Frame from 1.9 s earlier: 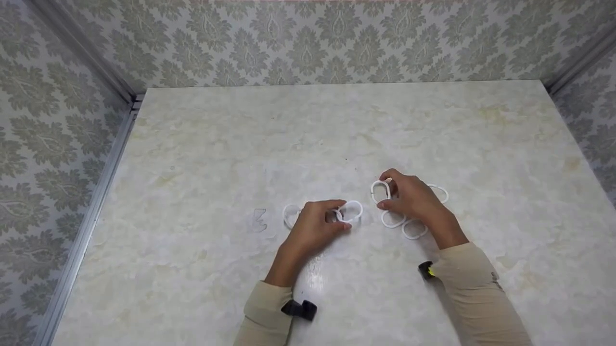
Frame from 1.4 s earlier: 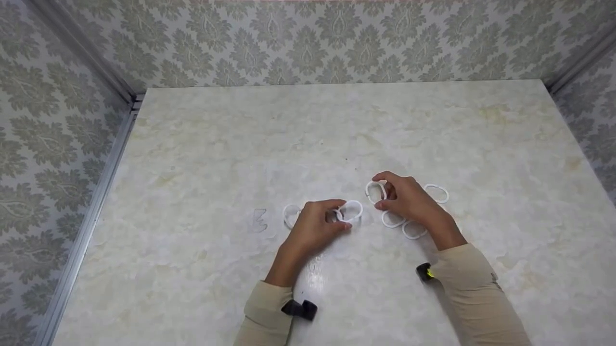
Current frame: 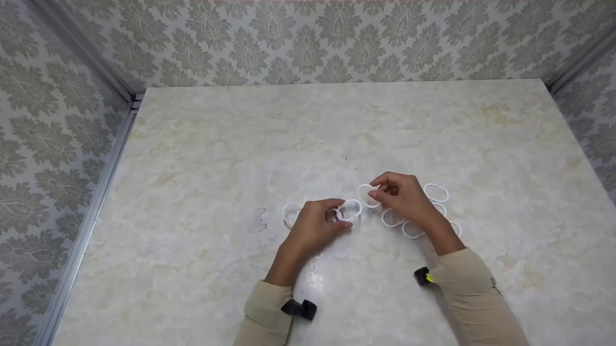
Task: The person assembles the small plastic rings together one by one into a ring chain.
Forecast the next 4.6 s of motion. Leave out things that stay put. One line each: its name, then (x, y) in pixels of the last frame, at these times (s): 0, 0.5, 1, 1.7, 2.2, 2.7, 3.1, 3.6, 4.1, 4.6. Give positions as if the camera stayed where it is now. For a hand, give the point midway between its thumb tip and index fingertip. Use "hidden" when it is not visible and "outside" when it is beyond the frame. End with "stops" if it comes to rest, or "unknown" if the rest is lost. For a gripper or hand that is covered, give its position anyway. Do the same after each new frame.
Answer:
white plastic ring chain: (327, 213) (328, 213) (328, 213) (328, 213) (329, 213) (328, 213) (329, 213) (328, 213) (323, 211) (319, 202)
white plastic ring: (369, 196) (367, 197) (362, 204) (358, 209) (357, 212) (356, 209) (355, 207) (362, 204) stops
left hand: (344, 213) (344, 212) (344, 211) (345, 211) (344, 210) (344, 210) (345, 209) (343, 212) (337, 208) (334, 201)
right hand: (364, 189) (362, 191) (357, 198) (353, 202) (350, 204) (352, 202) (351, 205) (357, 199) stops

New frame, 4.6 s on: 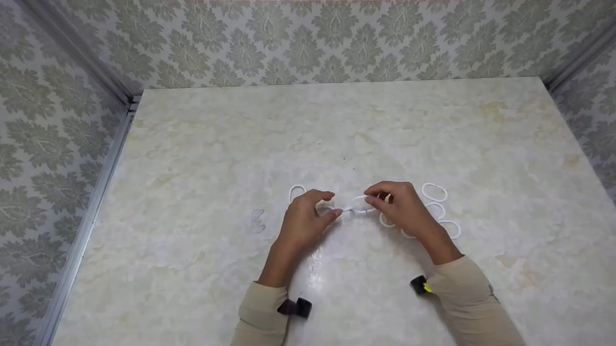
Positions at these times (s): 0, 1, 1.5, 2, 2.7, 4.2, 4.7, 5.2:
left hand: (332, 202) (350, 211) stops
right hand: (359, 196) (360, 197) (361, 196) (375, 193) (387, 214) (381, 209) (378, 207) (375, 208)

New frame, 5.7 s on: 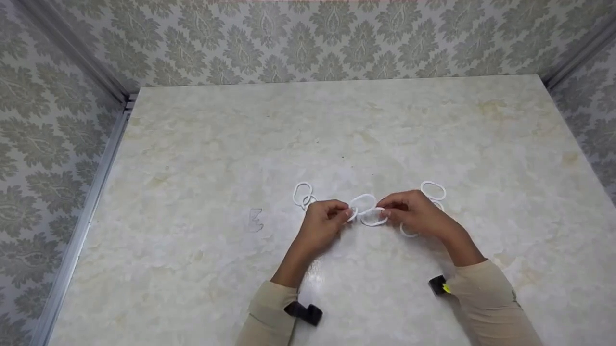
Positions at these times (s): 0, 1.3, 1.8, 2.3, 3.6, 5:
white plastic ring chain: (310, 202) (310, 202) (310, 202) (323, 206) (327, 201) (333, 200)
white plastic ring: (374, 216) (370, 214) (380, 205) (387, 204) (387, 203) (392, 205)
left hand: (347, 210) (348, 213) (348, 213) (337, 203) (316, 184) (381, 209)
right hand: (373, 210) (369, 210) (379, 200) (387, 197) stops

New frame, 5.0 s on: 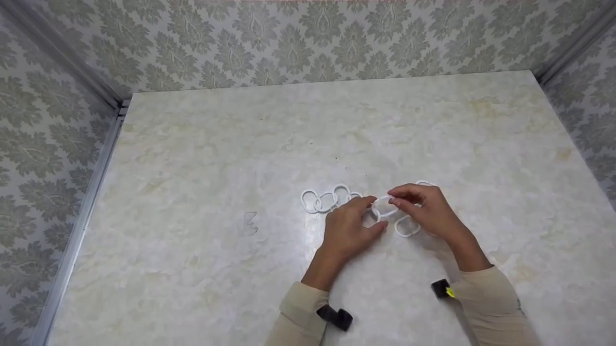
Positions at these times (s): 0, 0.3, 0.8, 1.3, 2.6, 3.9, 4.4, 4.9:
white plastic ring: (426, 186) (426, 186) (426, 186) (426, 186) (427, 189) (425, 187) (414, 183) (408, 193)
right hand: (384, 198) (384, 198) (384, 198) (386, 198) (429, 186) (423, 187) (414, 183) (406, 185)

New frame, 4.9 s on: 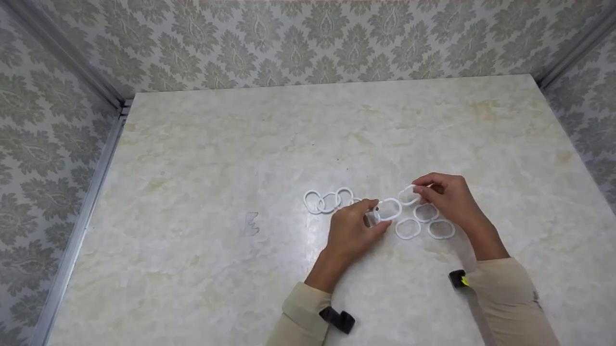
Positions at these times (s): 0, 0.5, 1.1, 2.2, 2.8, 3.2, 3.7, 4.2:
white plastic ring: (410, 194) (400, 202) (392, 203) (394, 205) (398, 207) (392, 211) (400, 197) (402, 201)
right hand: (407, 187) (395, 191) (387, 191) (389, 192) (391, 193) (386, 196) (401, 191) (405, 194)

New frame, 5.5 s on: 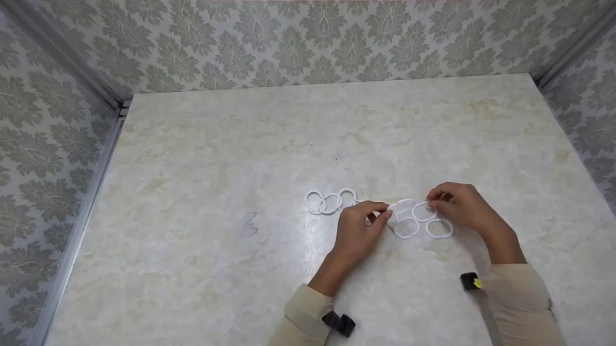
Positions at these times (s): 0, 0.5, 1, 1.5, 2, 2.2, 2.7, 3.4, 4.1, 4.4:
white plastic ring chain: (331, 203) (331, 203) (331, 203) (322, 198) (294, 204) (279, 205) (284, 205) (292, 205) stops
white plastic ring: (376, 217) (377, 217) (376, 217) hidden hidden hidden hidden hidden hidden (340, 207)
white plastic ring: (400, 210) (401, 210) (399, 210) (361, 199) (322, 191) (352, 191) (373, 201) (379, 203) (377, 203) hidden
white plastic ring: (424, 211) (427, 213) (425, 209) (425, 211) (413, 193) (404, 189) (392, 186) (383, 198) (399, 203) (401, 200)
left hand: (384, 209) (384, 209) (382, 209) (346, 201) (311, 194) (337, 192) (364, 198) (365, 200) (373, 198) (390, 198)
right hand: (423, 201) (422, 204) (422, 200) (422, 201) (415, 187) (407, 185) (392, 184) (381, 194) (396, 193) (400, 191)

